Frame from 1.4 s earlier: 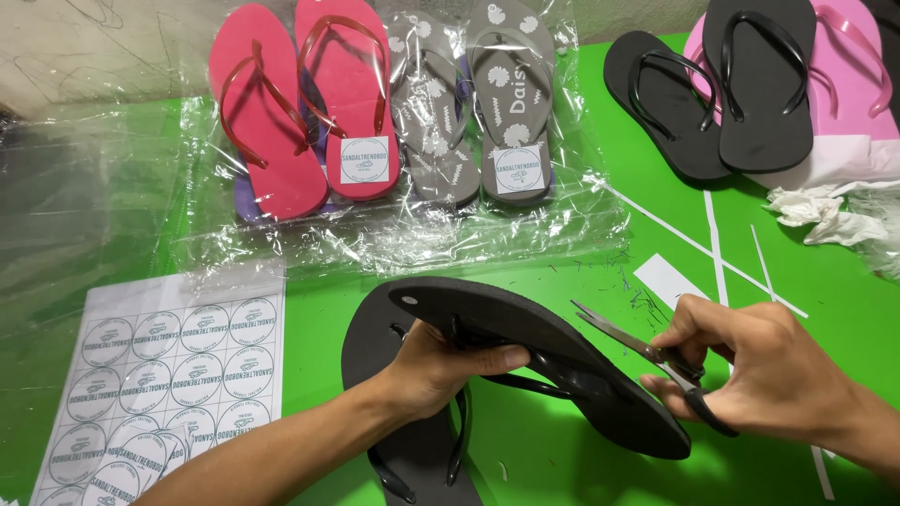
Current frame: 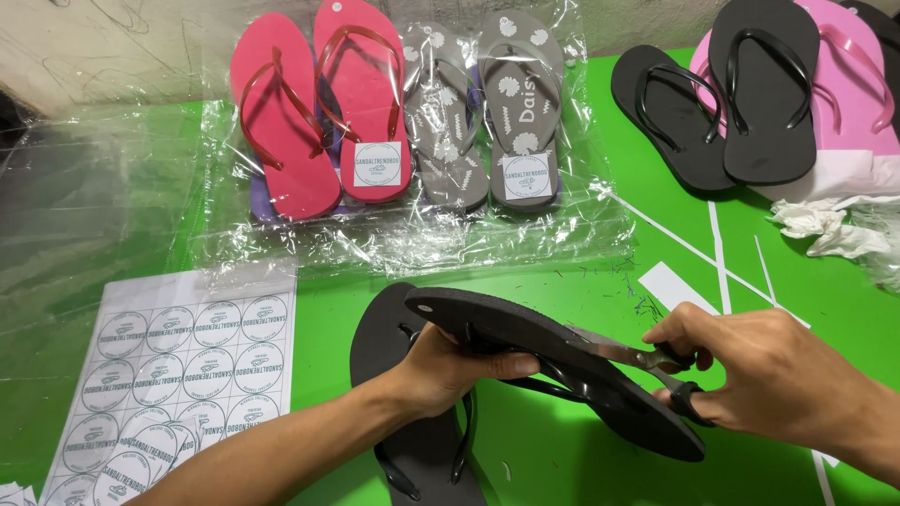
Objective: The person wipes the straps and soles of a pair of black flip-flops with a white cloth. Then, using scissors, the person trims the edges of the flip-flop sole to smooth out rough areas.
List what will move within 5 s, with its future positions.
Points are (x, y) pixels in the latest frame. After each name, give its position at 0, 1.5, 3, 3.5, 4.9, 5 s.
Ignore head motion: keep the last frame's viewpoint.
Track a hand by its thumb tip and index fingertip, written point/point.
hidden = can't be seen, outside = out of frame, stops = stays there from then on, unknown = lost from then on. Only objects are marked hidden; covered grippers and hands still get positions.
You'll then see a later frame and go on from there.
left hand: (529, 371)/(537, 339) (517, 360)/(526, 331) (516, 360)/(524, 325) (518, 361)/(524, 329) (521, 364)/(530, 338) (523, 365)/(530, 338)
right hand: (661, 406)/(658, 343) (685, 454)/(663, 354) (662, 418)/(659, 362) (670, 405)/(662, 367) (653, 407)/(663, 362) (652, 411)/(666, 364)

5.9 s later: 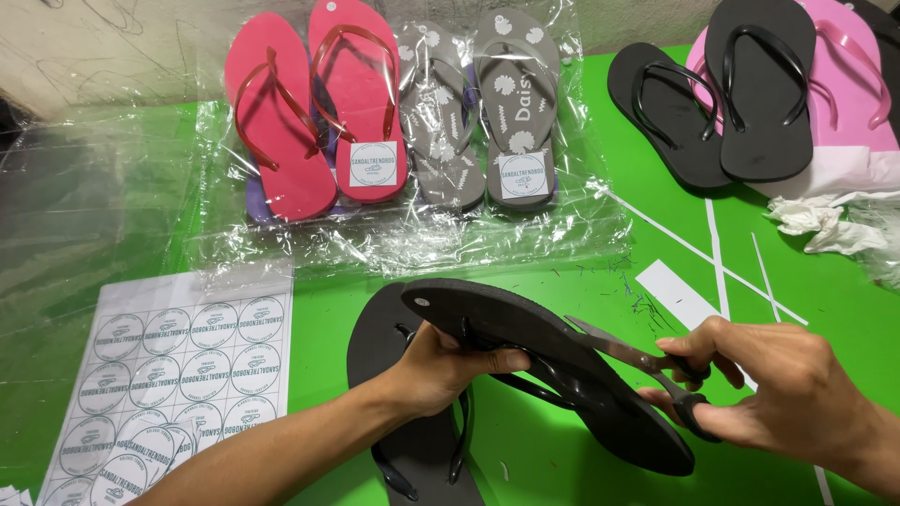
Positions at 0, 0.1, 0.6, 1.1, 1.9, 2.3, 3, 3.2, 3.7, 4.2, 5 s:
right hand: (669, 397)/(673, 351) (660, 400)/(670, 350) (660, 390)/(668, 360) (652, 402)/(694, 364) (646, 389)/(684, 365) (647, 402)/(678, 354) (648, 389)/(677, 362) (649, 401)/(725, 374) (641, 401)/(682, 361) (652, 403)/(679, 356) (647, 385)/(692, 358)

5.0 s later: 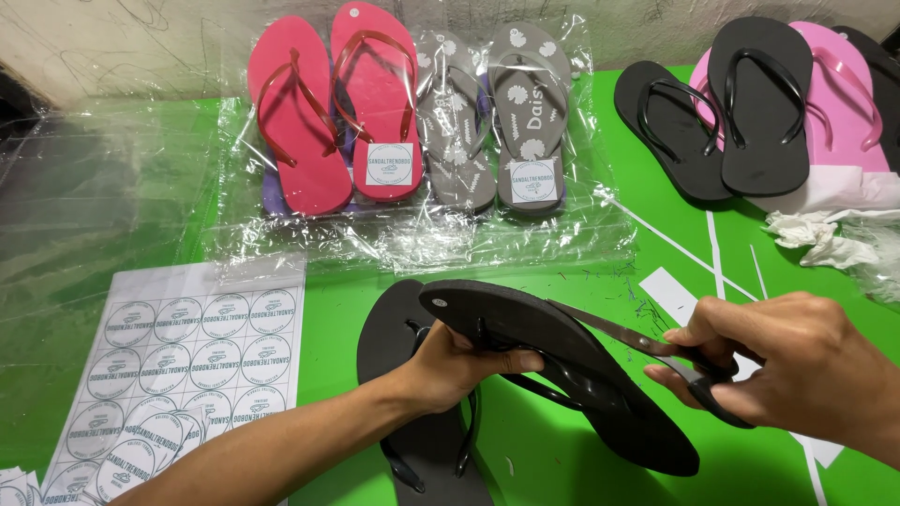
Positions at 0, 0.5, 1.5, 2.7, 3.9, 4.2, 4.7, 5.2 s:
black flip-flop: (565, 364) (567, 370) (572, 382) (572, 383) (572, 386) (572, 386) (574, 374) (565, 374)
black-handled scissors: (651, 346) (657, 349) (686, 398) (681, 386) (686, 388) (688, 384) (645, 393) (693, 362)
left hand: (534, 366)/(545, 341) (540, 374)/(550, 347) (550, 402)/(563, 376) (550, 401)/(555, 382) (552, 404)/(557, 385) (549, 405)/(557, 389) (558, 399)/(578, 352) (478, 265)/(490, 228)
right hand: (656, 383)/(699, 358) (665, 400)/(690, 347) (680, 430)/(723, 385) (685, 422)/(733, 378) (685, 443)/(744, 383) (699, 429)/(750, 377) (643, 437)/(666, 387) (671, 435)/(705, 380)

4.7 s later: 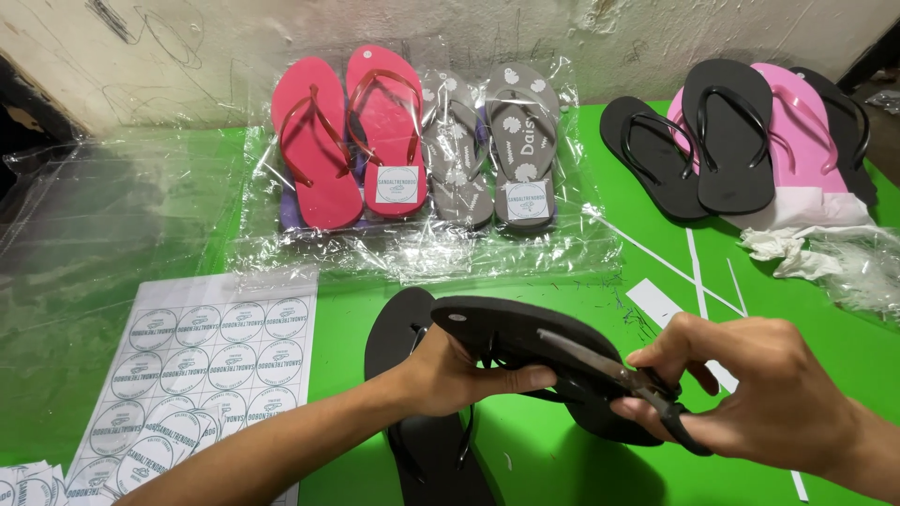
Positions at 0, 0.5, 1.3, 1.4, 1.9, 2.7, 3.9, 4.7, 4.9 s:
black flip-flop: (562, 358) (553, 351) (513, 402) (515, 404) (513, 393) (521, 385) (518, 392) stops
black-handled scissors: (626, 377) (667, 348) (641, 345) (629, 350) (618, 368) (621, 364) (610, 375) stops
left hand: (548, 379)/(566, 339) (478, 258)/(488, 229) (536, 336)/(531, 333) (536, 341)/(537, 336) (533, 334)/(539, 322) (523, 326)/(526, 324) (522, 343)/(524, 327) stops
right hand: (625, 416)/(644, 370) (649, 414)/(677, 364) (630, 390)/(644, 350) (626, 396)/(632, 354) (618, 402)/(625, 372) (616, 396)/(625, 367) (604, 411)/(647, 388) (618, 420)/(639, 380) (616, 422)/(641, 383)

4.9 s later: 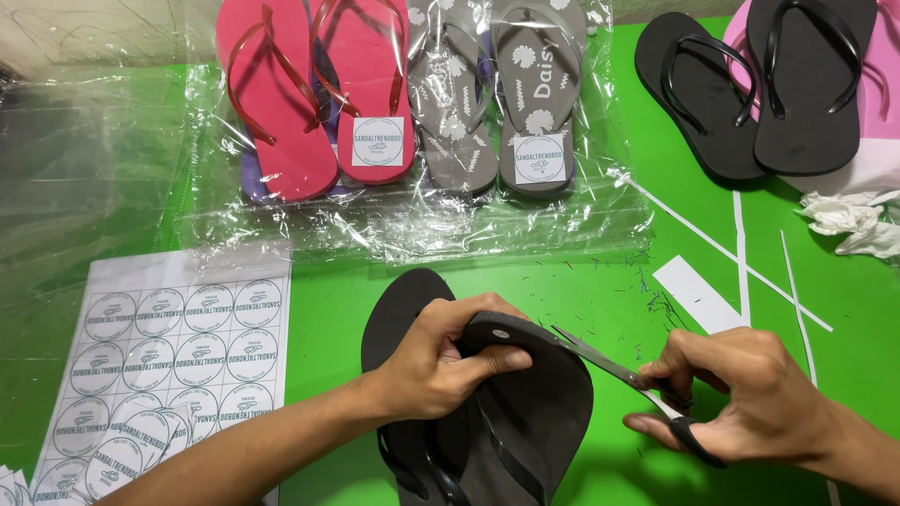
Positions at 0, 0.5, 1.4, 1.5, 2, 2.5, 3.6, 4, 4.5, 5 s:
black flip-flop: (520, 417) (525, 423) (524, 424) (526, 429) (530, 454) (525, 458) (556, 427) (569, 406) (592, 337) (624, 266)
black-handled scissors: (636, 381) (638, 381) (621, 369) (605, 370) (629, 376) (653, 381) (634, 328) (665, 306) (754, 259) (796, 269)
left hand: (530, 358)/(531, 340) (537, 368)/(537, 352) (545, 362)/(543, 346) (553, 365)/(551, 349) (565, 397)/(574, 374) (561, 398)/(571, 371) (519, 367)/(583, 347) (523, 368)/(577, 317) (489, 335)/(565, 330) (522, 331)/(544, 351)
right hand: (633, 437)/(666, 393) (640, 432)/(672, 393) (619, 444)/(630, 379) (603, 443)/(615, 386) (624, 434)/(627, 373) (669, 428)/(685, 374) (601, 408)/(585, 347) (622, 379)/(625, 337) (679, 320)/(677, 299) (695, 306)/(706, 250)

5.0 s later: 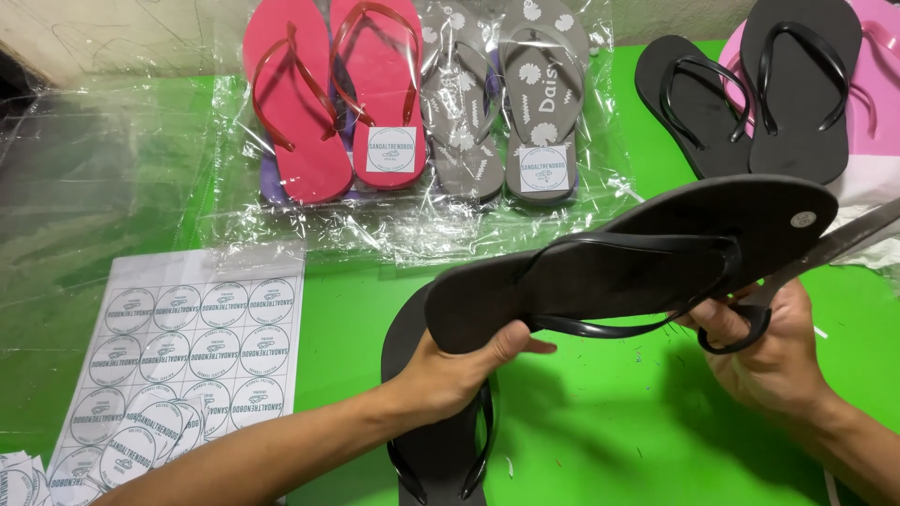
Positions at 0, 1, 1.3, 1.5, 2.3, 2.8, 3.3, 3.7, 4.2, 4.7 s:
black flip-flop: (626, 267) (557, 360) (555, 357) (555, 355) (531, 359) (523, 350) (525, 347) (528, 354) (525, 353) (535, 372)
black-handled scissors: (787, 271) (674, 327) (655, 356) (648, 363) (650, 335) (634, 353) (650, 367) (630, 338) (584, 296) (559, 254)
left hand: (528, 325)/(548, 348) (506, 308)/(518, 289) (500, 299)/(513, 281) (497, 300)/(509, 282) (517, 333)/(527, 327) (501, 310)/(521, 315) (503, 309)/(517, 309) (516, 330)/(532, 326) (509, 327)/(527, 323) (530, 354)/(532, 346)
right hand: (693, 306)/(703, 254) (678, 413)/(637, 356) (657, 450)/(631, 375) (639, 452)/(628, 376) (635, 410)/(626, 359) (625, 425)/(615, 372) (630, 451)/(617, 381) (608, 429)/(603, 371) (571, 379)/(571, 337) (543, 349)/(547, 290)

